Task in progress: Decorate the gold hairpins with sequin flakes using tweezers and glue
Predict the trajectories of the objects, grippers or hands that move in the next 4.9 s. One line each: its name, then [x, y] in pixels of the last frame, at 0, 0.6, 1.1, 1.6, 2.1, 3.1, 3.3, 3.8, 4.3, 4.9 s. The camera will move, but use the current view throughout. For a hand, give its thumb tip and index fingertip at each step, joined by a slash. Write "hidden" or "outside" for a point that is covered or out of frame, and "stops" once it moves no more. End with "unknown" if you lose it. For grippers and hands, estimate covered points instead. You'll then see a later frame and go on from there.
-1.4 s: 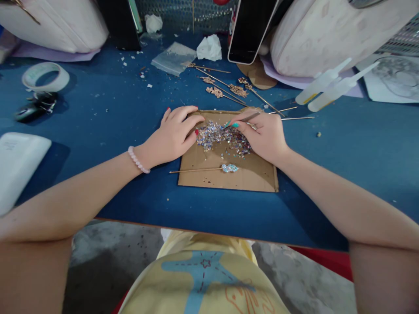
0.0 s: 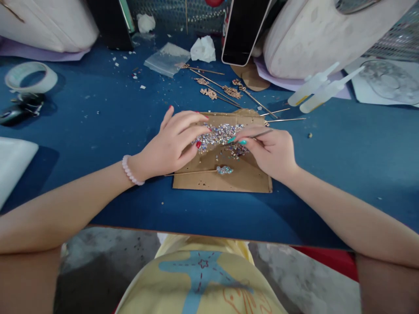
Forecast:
metal tweezers: [250, 137] [264, 166] [265, 160] [264, 159] [263, 159] [263, 162] [265, 160] [260, 174] [257, 175] [257, 182]
left hand: [194, 142]/[211, 135] [198, 184]/[217, 187] [203, 183]/[215, 184] [204, 184]/[215, 183] [204, 185]/[216, 183] [201, 188]/[211, 190] [202, 188]/[210, 193] [204, 187]/[215, 187] [202, 189]/[211, 191] [201, 189]/[210, 192]
right hand: [241, 138]/[234, 144] [251, 169]/[247, 170] [254, 161]/[248, 161] [255, 159]/[247, 161] [255, 161]/[247, 163] [252, 163]/[247, 165] [254, 164]/[248, 164] [249, 177]/[245, 179] [245, 179]/[240, 181] [242, 186]/[240, 185]

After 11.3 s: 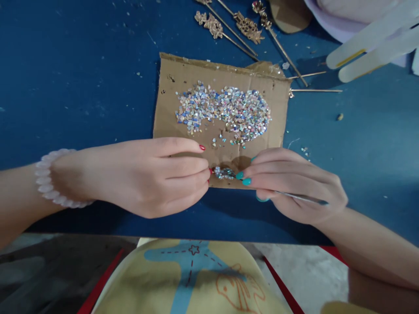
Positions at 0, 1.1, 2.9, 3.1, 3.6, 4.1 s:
metal tweezers: [276, 190] [292, 181] [280, 144] [281, 143] [281, 146] [278, 145]
gold hairpin with sequin-covered head: [214, 172] [214, 172] [204, 162] [202, 157] [202, 158] [192, 153]
left hand: [190, 187]/[199, 195] [190, 188]/[199, 191] [167, 146]/[172, 151] [166, 152]/[160, 150] [154, 150]/[146, 149] [131, 134]/[136, 135]
right hand: [252, 190]/[245, 190] [266, 184]/[256, 181] [269, 149]/[263, 140] stops

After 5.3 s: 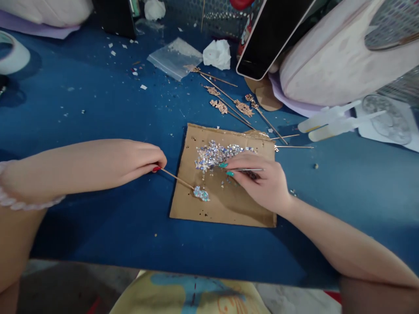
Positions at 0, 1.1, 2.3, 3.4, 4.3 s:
left hand: [154, 165]/[162, 168] [161, 168]/[166, 169] [160, 168]/[165, 168] stops

